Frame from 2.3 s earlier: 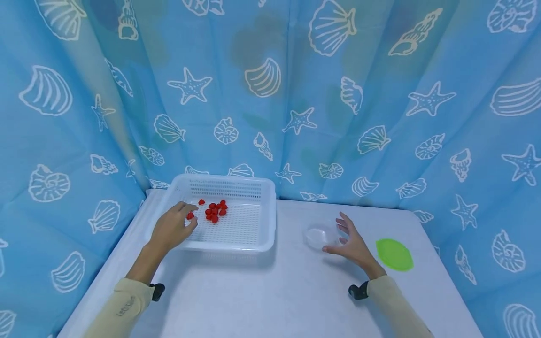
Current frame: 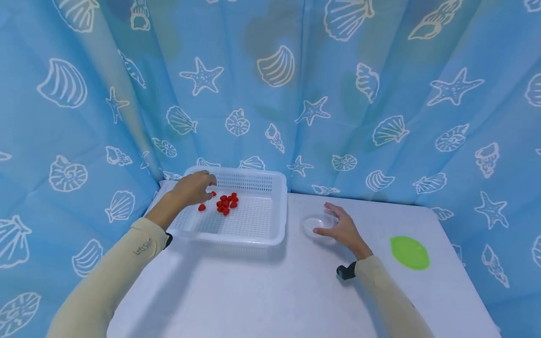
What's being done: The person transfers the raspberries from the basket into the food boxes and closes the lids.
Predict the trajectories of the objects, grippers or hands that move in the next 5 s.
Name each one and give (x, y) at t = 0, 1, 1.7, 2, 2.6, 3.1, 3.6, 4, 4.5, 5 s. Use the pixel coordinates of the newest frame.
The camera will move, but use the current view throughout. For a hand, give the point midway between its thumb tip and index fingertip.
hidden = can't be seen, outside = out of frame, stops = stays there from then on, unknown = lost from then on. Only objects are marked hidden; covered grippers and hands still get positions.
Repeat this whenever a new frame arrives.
clear round plastic food box: (320, 227) (320, 227) (320, 227) (320, 227) (320, 227) (320, 227) (320, 227) (327, 219) (320, 236) (320, 234)
red raspberry: hidden hidden hidden (231, 188) (250, 182) (280, 186) (299, 195) (316, 203) stops
left hand: (221, 193) (232, 194) (235, 200) (239, 189) (257, 182) (286, 186) (304, 195) (320, 202) stops

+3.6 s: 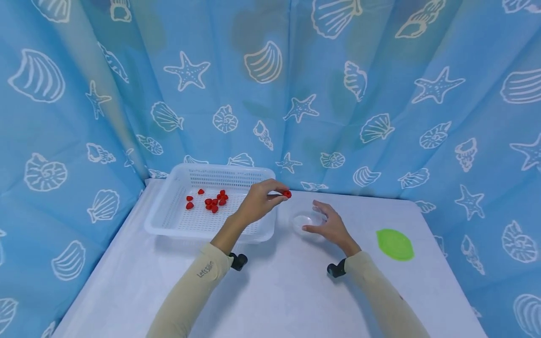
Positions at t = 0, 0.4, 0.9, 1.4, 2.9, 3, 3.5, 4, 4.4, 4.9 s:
clear round plastic food box: (309, 223) (314, 219) (306, 238) (306, 238) (315, 221) stops
red raspberry: (287, 193) (304, 201) (306, 205) (302, 204) (297, 206) (298, 208) (299, 206) (304, 205) (307, 215) (303, 222)
left hand: (292, 194) (308, 201) (311, 204) (307, 203) (303, 205) (303, 206) (304, 205) (309, 205) (313, 214) (314, 217)
right hand: (311, 212) (313, 214) (317, 213) (309, 229) (317, 215) stops

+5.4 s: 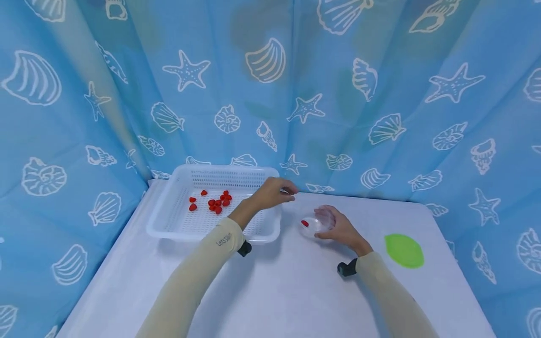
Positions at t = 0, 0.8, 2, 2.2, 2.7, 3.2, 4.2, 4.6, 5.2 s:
red raspberry: (226, 203) (226, 203) (229, 204) (229, 204) (235, 200) (255, 184) (303, 216) (316, 223) (318, 225)
left hand: (300, 195) (243, 189) (236, 205) (236, 205) (243, 199) (263, 186) (311, 217) (324, 223) (324, 224)

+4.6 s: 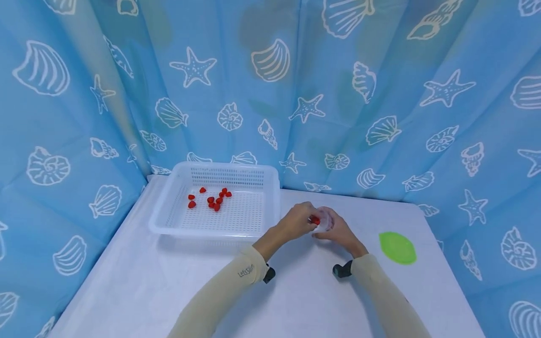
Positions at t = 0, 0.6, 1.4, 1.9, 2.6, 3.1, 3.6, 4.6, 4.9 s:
red raspberry: (211, 199) (211, 199) (211, 199) (211, 199) (211, 199) (211, 199) (211, 199) (224, 179) (235, 163)
left hand: (322, 220) (322, 221) (325, 219) (313, 190) (239, 173) (227, 184) (222, 195) (232, 180) (245, 167)

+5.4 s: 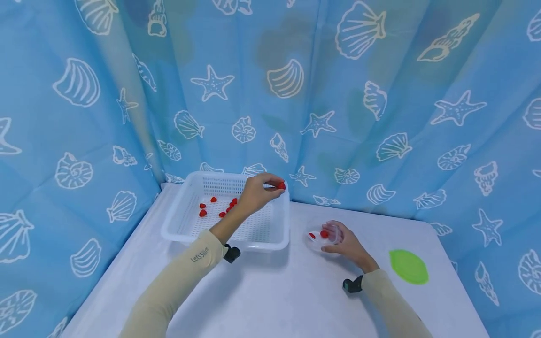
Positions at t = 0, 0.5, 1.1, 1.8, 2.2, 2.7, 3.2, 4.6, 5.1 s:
red raspberry: (281, 186) (310, 215) (321, 235) (320, 241) stops
red raspberry: (229, 209) (229, 209) (229, 209) (229, 209) (229, 209) (229, 209) (229, 209) (247, 198) (266, 185)
left hand: (287, 186) (316, 214) (328, 234) (327, 229) (321, 211) (277, 187) (243, 195) (254, 199) (273, 187)

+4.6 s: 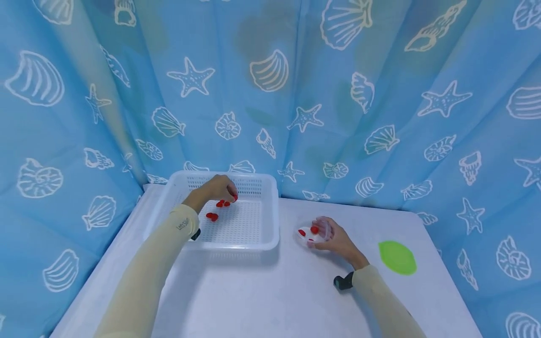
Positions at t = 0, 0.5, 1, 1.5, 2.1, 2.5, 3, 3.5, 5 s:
red raspberry: (234, 197) (254, 184) (277, 197) (304, 221) (312, 228) (313, 230) (312, 229) (313, 229) (312, 235)
left hand: (242, 197) (261, 185) (283, 197) (309, 221) (316, 227) (319, 229) (318, 229) (317, 228) (256, 184)

